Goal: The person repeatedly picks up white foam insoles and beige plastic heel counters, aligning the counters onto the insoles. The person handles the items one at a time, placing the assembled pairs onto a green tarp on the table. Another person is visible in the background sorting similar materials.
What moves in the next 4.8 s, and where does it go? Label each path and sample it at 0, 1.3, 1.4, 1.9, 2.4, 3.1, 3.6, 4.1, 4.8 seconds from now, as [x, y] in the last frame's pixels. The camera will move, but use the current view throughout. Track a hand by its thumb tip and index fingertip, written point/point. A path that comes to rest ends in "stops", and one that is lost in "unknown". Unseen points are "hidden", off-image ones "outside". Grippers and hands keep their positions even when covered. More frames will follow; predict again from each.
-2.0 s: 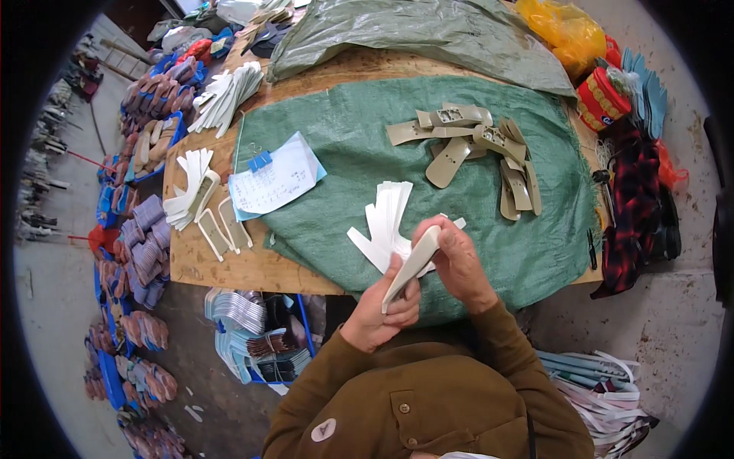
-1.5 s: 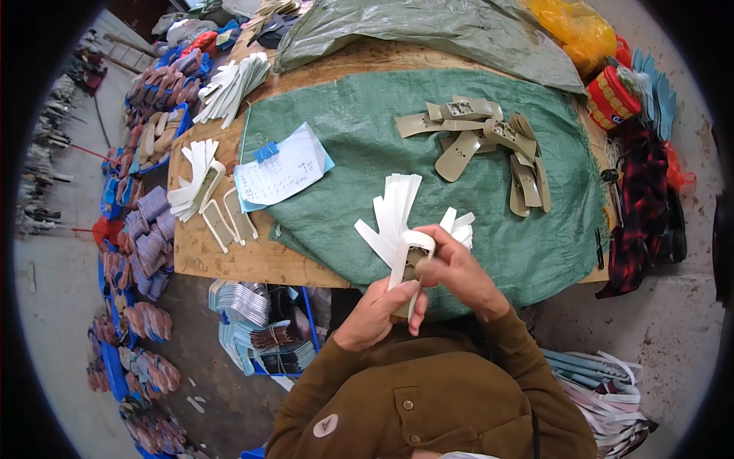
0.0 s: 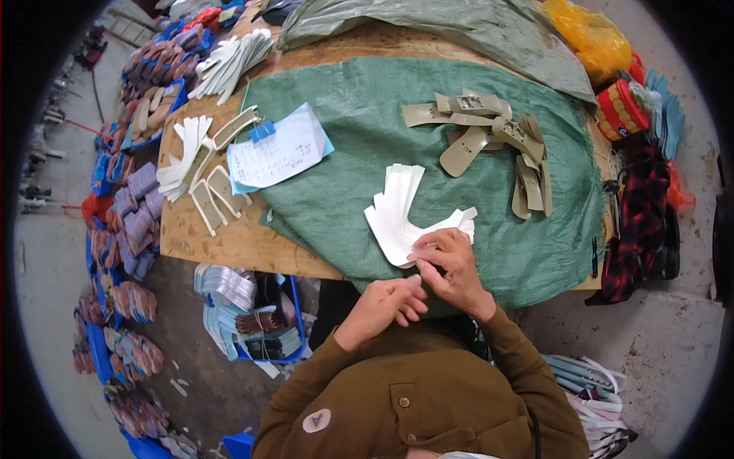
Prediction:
white curved strip: hidden [288, 365] [274, 379] [251, 412] [253, 417] [255, 416] [255, 416] [258, 415] [263, 406]
left hand: [414, 282]/[422, 298] [269, 368]/[278, 347] [256, 383]/[261, 362] [240, 418]/[235, 400] [245, 423]/[238, 405] [244, 423]/[238, 402] [244, 422]/[238, 403] [245, 421]/[241, 402] [261, 411]/[248, 393]
right hand: [424, 265]/[419, 258] [331, 242]/[327, 234] [295, 265]/[292, 257] [244, 302]/[243, 293] [243, 302]/[242, 293] [243, 295]/[242, 286] [246, 289]/[244, 280] [249, 284]/[246, 276] [251, 280]/[249, 271]

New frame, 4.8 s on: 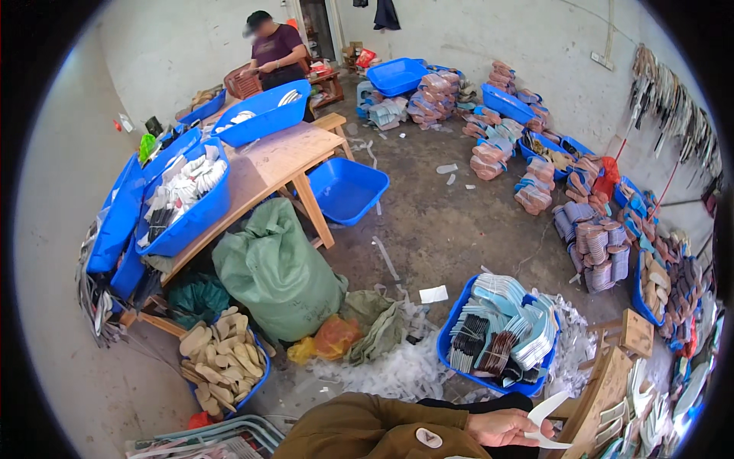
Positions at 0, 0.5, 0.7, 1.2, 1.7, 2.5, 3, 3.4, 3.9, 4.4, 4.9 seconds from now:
white curved strip: [533, 429] [533, 427] [532, 427] [531, 427] [532, 429] outside outside outside outside outside outside
left hand: [535, 428]/[550, 427] [537, 422]/[549, 425] [538, 420]/[549, 424] [536, 420]/[548, 424] [537, 421]/[548, 426] outside outside outside outside outside outside
right hand: [569, 431]/[572, 427] [571, 434]/[574, 431] [571, 436]/[574, 433] [571, 440]/[575, 438] [573, 448]/[577, 445] unknown

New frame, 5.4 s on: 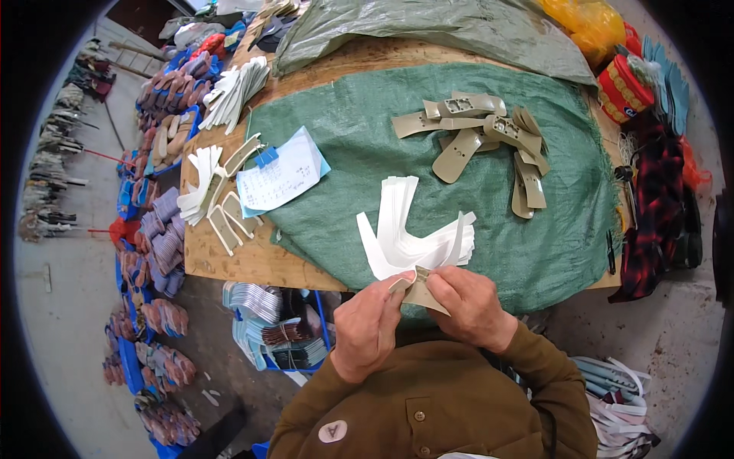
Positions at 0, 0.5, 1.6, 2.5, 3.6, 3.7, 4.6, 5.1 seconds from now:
white curved strip: [411, 275] [407, 260] hidden hidden hidden hidden [335, 246] [335, 246]
beige curved shoe piece with white trim: [422, 291] [424, 274] [400, 286] [386, 286] [318, 241] [317, 232] [297, 239] [297, 239]
white foam insole: hidden hidden [148, 357] [166, 331] [171, 319] [175, 315] [208, 305] [214, 311]
left hand: [398, 293]/[405, 275] [399, 282]/[408, 259] [401, 287]/[397, 289] [206, 313]/[215, 292] [251, 309]/[262, 304] [259, 307]/[273, 304] [289, 308]/[305, 310] [288, 321]/[291, 283]
right hand: [437, 294]/[431, 280] [429, 293]/[427, 268] [411, 293]/[403, 272] [395, 290]/[392, 264] [320, 240]/[326, 230] [315, 226]/[328, 220] [317, 317]/[303, 312] [324, 283]/[324, 287]

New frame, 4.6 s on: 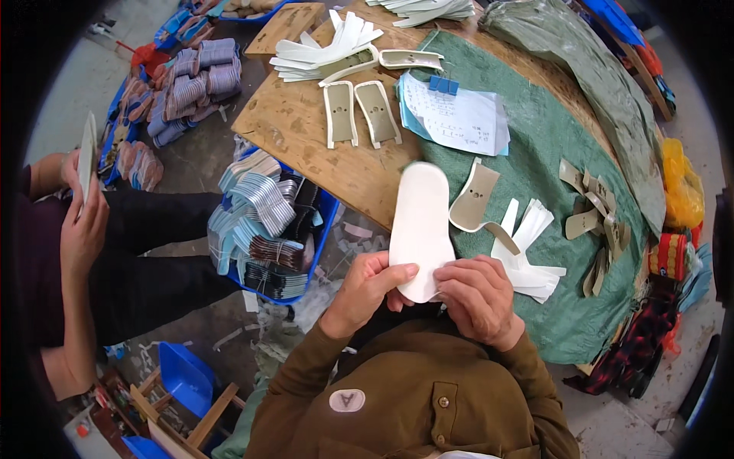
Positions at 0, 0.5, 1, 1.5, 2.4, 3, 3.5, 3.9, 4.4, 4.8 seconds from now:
white foam insole: [421, 233] [476, 264] [497, 268] [512, 250] [541, 273] [523, 267] [536, 270] [538, 275] [554, 278] [527, 285]
left hand: [411, 264]/[419, 273] [436, 288]/[426, 237] [439, 270]/[440, 262] [428, 274]/[431, 254] [458, 299]/[458, 283] [448, 303]/[460, 289] [457, 293]/[461, 284] [459, 294]/[457, 284] [477, 292]/[477, 287] [453, 297]/[451, 287]
right hand: [445, 292]/[446, 283] [484, 265]/[474, 267] [510, 239]/[489, 243] [500, 239]/[483, 221] [506, 234]/[484, 220] [500, 234]/[485, 224] [520, 245]/[498, 234] [525, 245]/[499, 243] [532, 256]/[509, 252] [514, 253]/[489, 258]

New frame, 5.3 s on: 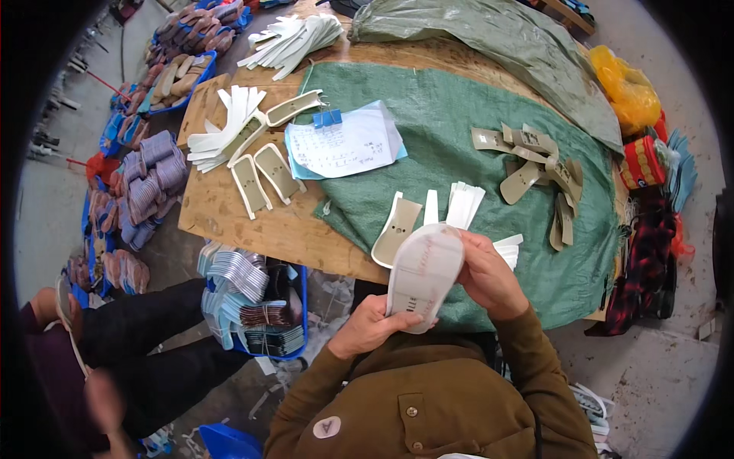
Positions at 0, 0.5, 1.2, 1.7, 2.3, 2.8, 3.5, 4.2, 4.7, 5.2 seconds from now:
white foam insole: [423, 277] [426, 288] [426, 291] [419, 280] [399, 280] [408, 292] [359, 289] [225, 282] [197, 295] [256, 316]
left hand: [419, 322]/[430, 313] [412, 317]/[418, 308] [413, 315]/[418, 305] [396, 280]/[397, 271] [392, 270]/[418, 276] [415, 313]/[413, 287] [336, 282]/[352, 284] [246, 296]/[235, 280] [216, 308]/[205, 293] [271, 340]/[262, 314]
right hand: [451, 233]/[427, 241] [459, 245]/[434, 253] [465, 253]/[439, 257] [443, 258]/[431, 256] [414, 250]/[409, 236] [418, 234]/[403, 243] [371, 276]/[364, 276] [399, 269]/[386, 271] [455, 257]/[442, 259] [244, 270]/[252, 287]

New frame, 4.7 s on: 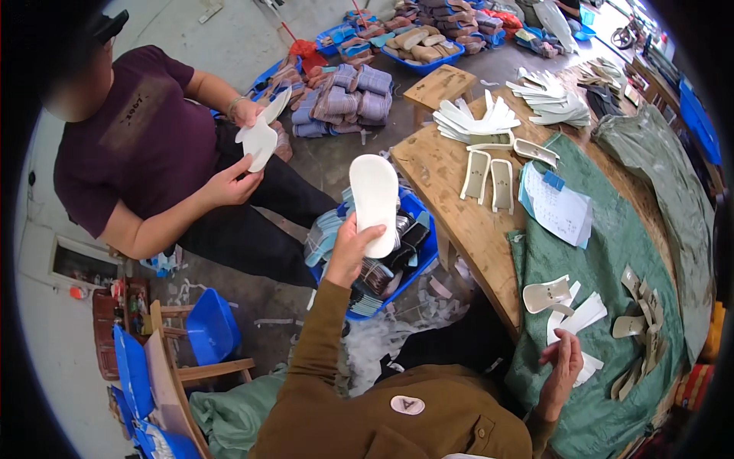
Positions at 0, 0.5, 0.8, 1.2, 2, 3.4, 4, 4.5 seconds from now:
white foam insole: [375, 205] [415, 260] [409, 265] [407, 240] [418, 249] [425, 248] [437, 249] [417, 224]
left hand: [383, 228]/[381, 210] [414, 284]/[418, 263] [410, 285]/[414, 266] [404, 283]/[408, 257] [414, 275]/[421, 265] [419, 270]/[428, 261] [432, 266]/[435, 255] [412, 242]/[417, 232]
right hand: [567, 337]/[556, 333] [438, 224]/[430, 240] [427, 228]/[419, 239] [412, 228]/[397, 231] [452, 265]/[427, 277] [455, 282]/[439, 296] [453, 243]/[460, 201] [468, 314]/[457, 297]

